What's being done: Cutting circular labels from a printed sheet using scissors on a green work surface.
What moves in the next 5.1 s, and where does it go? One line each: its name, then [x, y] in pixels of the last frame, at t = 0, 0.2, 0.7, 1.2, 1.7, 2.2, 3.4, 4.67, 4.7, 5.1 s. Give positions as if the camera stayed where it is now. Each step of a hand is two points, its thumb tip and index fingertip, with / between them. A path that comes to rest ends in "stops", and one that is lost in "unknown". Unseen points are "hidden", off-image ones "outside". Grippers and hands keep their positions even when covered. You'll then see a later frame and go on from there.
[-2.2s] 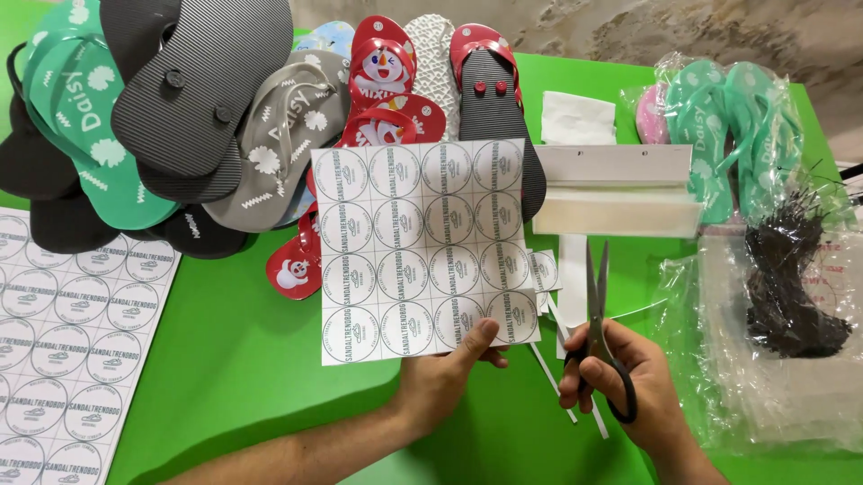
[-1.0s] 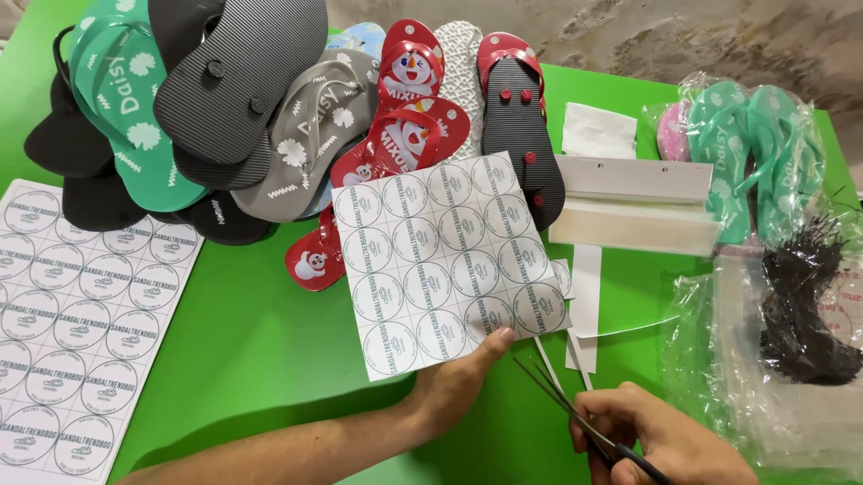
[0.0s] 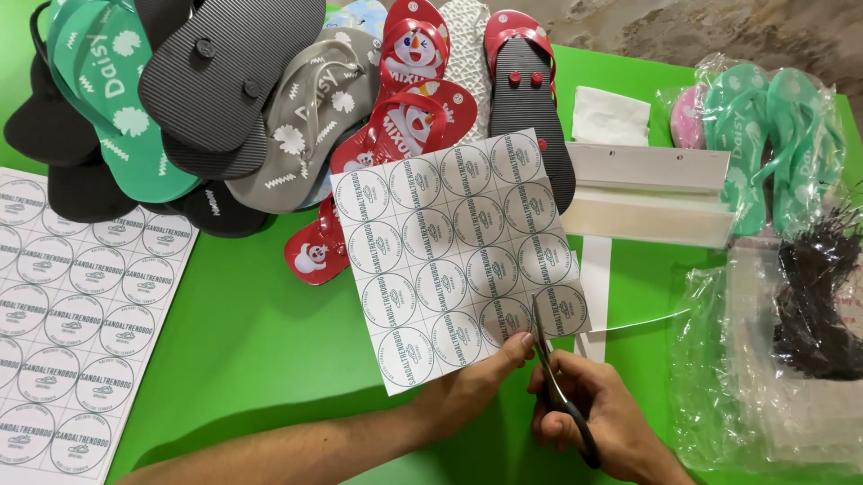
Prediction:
left hand: [527, 325]/[543, 322] [525, 325]/[538, 308] [525, 325]/[541, 317] [523, 327]/[536, 299] [523, 321]/[539, 291] [523, 320]/[539, 292] [522, 328]/[530, 317] [520, 324]/[525, 307] [520, 324]/[523, 302] [520, 327]/[529, 341]

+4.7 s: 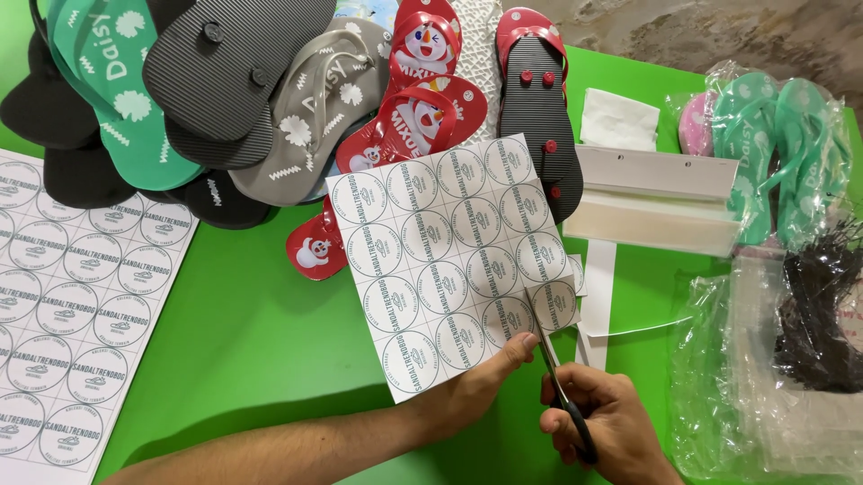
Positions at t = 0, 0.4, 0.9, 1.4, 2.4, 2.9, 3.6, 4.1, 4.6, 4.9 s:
printed sheet of round labels: [452, 264] [451, 264] [451, 264] [454, 265] [482, 278] [475, 271] [488, 275] [494, 277] stops
left hand: [531, 327]/[532, 305] [531, 330]/[537, 344] [528, 332]/[535, 357] [532, 331]/[526, 364] [551, 360]/[546, 398] [547, 354]/[540, 395] [561, 361]/[551, 426] [565, 367]/[556, 435] [564, 367]/[560, 431] [562, 362]/[556, 417]
right hand: [540, 418]/[547, 410] [540, 419]/[545, 411] [540, 418]/[547, 411] [540, 425]/[546, 413] [555, 421]/[552, 403] [574, 432]/[548, 400] [564, 422]/[546, 392] [566, 419]/[552, 395] [567, 420]/[552, 395] [567, 418]/[560, 401]

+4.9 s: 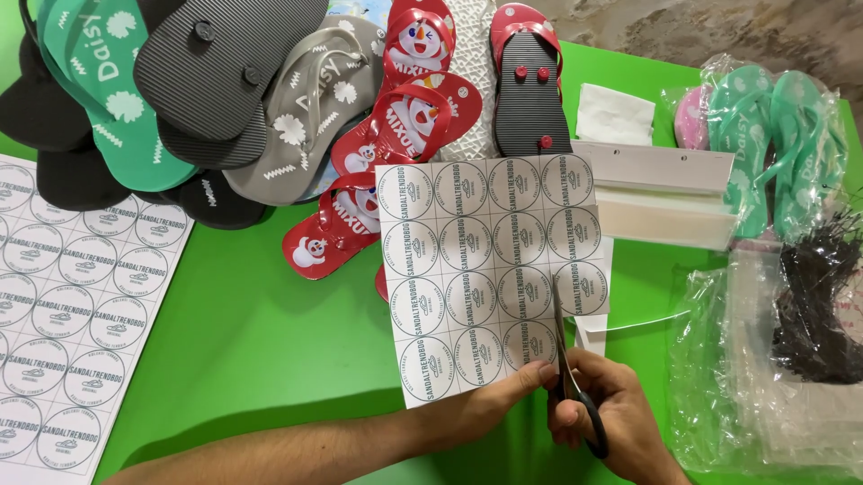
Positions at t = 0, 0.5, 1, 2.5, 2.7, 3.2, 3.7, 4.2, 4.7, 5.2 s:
printed sheet of round labels: [492, 273] [492, 272] [498, 267] [498, 264] [498, 264] [508, 270] [508, 270] [509, 270] [507, 272] [515, 284]
black-handled scissors: [564, 365] [565, 364] [569, 357] [571, 355] [572, 354] [578, 354] [576, 353] [575, 352] [581, 361] [593, 370]
left hand: [557, 359]/[552, 414] [558, 357]/[557, 410] [514, 337]/[524, 297] [528, 342]/[554, 371] [529, 344]/[549, 371] [535, 353]/[544, 364] [535, 353]/[539, 375] [535, 351]/[540, 366] [532, 353]/[542, 371] [540, 368]/[546, 388]
right hand: [564, 414]/[557, 398] [565, 410]/[556, 398] [561, 400]/[562, 397] [559, 386]/[555, 382] [560, 386]/[555, 382] [564, 387]/[556, 381] [559, 385]/[552, 377] [559, 386]/[550, 374] [580, 403]/[549, 378] [587, 403]/[551, 371]

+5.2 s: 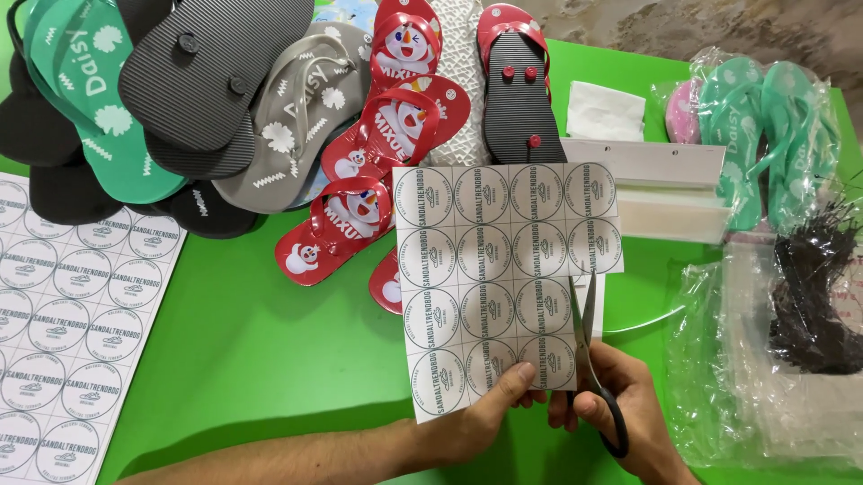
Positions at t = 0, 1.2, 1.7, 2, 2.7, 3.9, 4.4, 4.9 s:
printed sheet of round labels: [506, 284] [530, 310] stops
black-handled scissors: [585, 368] [603, 352] [602, 352] [603, 351] [601, 345] stops
left hand: [532, 367]/[539, 387] [551, 392]/[565, 384] [552, 390]/[577, 388] [550, 390]/[570, 385] [550, 393]/[566, 390] [551, 392]/[564, 407] [553, 396]/[552, 429] [555, 395]/[575, 413]
right hand: [578, 401]/[544, 370] [587, 381]/[556, 348] [584, 384]/[562, 365] [585, 380]/[563, 362] [586, 378]/[562, 357] [583, 376]/[566, 362] [582, 378]/[566, 361] [581, 378]/[571, 356]

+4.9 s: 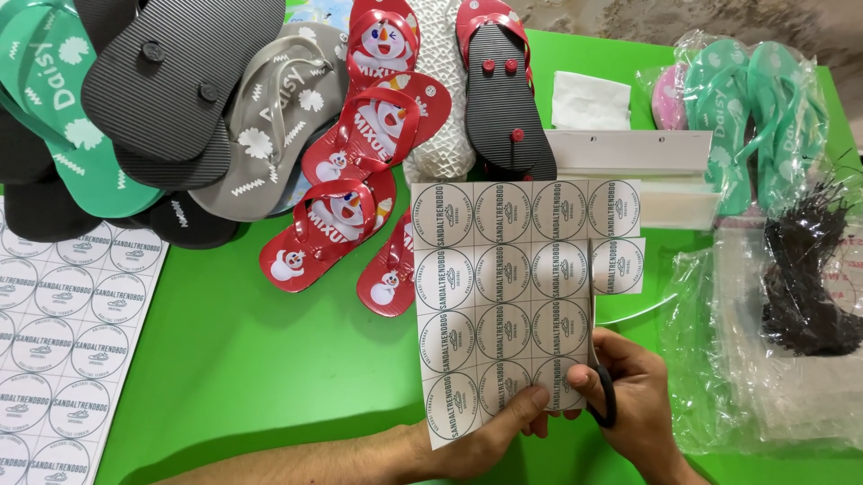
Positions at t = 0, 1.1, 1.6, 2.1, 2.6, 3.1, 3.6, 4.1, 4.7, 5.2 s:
printed sheet of round labels: [519, 303] [519, 303] [495, 344] [466, 380] [457, 383] [459, 396] [457, 396] [467, 383] [457, 385] [457, 388]
black-handled scissors: [593, 337] [597, 338] [604, 375] [567, 382] [561, 384] [545, 378] [526, 349] stops
left hand: [545, 392]/[566, 408] [545, 392]/[546, 415] [508, 373]/[519, 379] [478, 307]/[477, 300] [476, 318]/[443, 336] [479, 324]/[432, 334] [480, 320]/[432, 327] [485, 314]/[456, 336] [483, 318]/[457, 339] [481, 318]/[447, 334]
right hand: [571, 373]/[562, 351] [566, 375]/[565, 354] [567, 419]/[562, 397] [551, 426]/[561, 413] [553, 441]/[560, 407] [543, 434]/[542, 403] [522, 395]/[539, 368] [524, 388]/[543, 365] [519, 394]/[538, 377] [515, 394]/[535, 379]

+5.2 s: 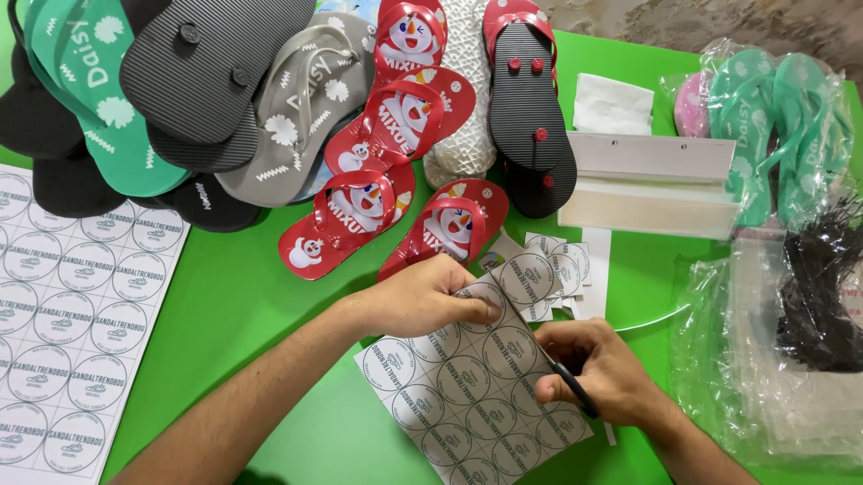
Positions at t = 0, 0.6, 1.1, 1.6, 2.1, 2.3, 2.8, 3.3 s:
printed sheet of round labels: [472, 384] [473, 385] [474, 384] [475, 387] [476, 389] [477, 391] [472, 388] [359, 382]
black-handled scissors: [542, 350] [542, 349] [541, 349] [543, 350] [541, 349] [539, 347] [580, 302] [622, 289]
left hand: [499, 316]/[464, 331] [499, 315]/[466, 332] [498, 315]/[466, 332] [498, 317]/[456, 324] [496, 315]/[475, 335] [500, 317]/[462, 332] [509, 319]/[455, 322] [417, 307]/[350, 291]
right hand: [530, 394]/[548, 380] [530, 395]/[548, 382] [529, 396]/[549, 382] [531, 396]/[550, 382] [527, 396]/[546, 381] [523, 394]/[551, 380] [550, 346]/[555, 309] [589, 330]/[595, 282]

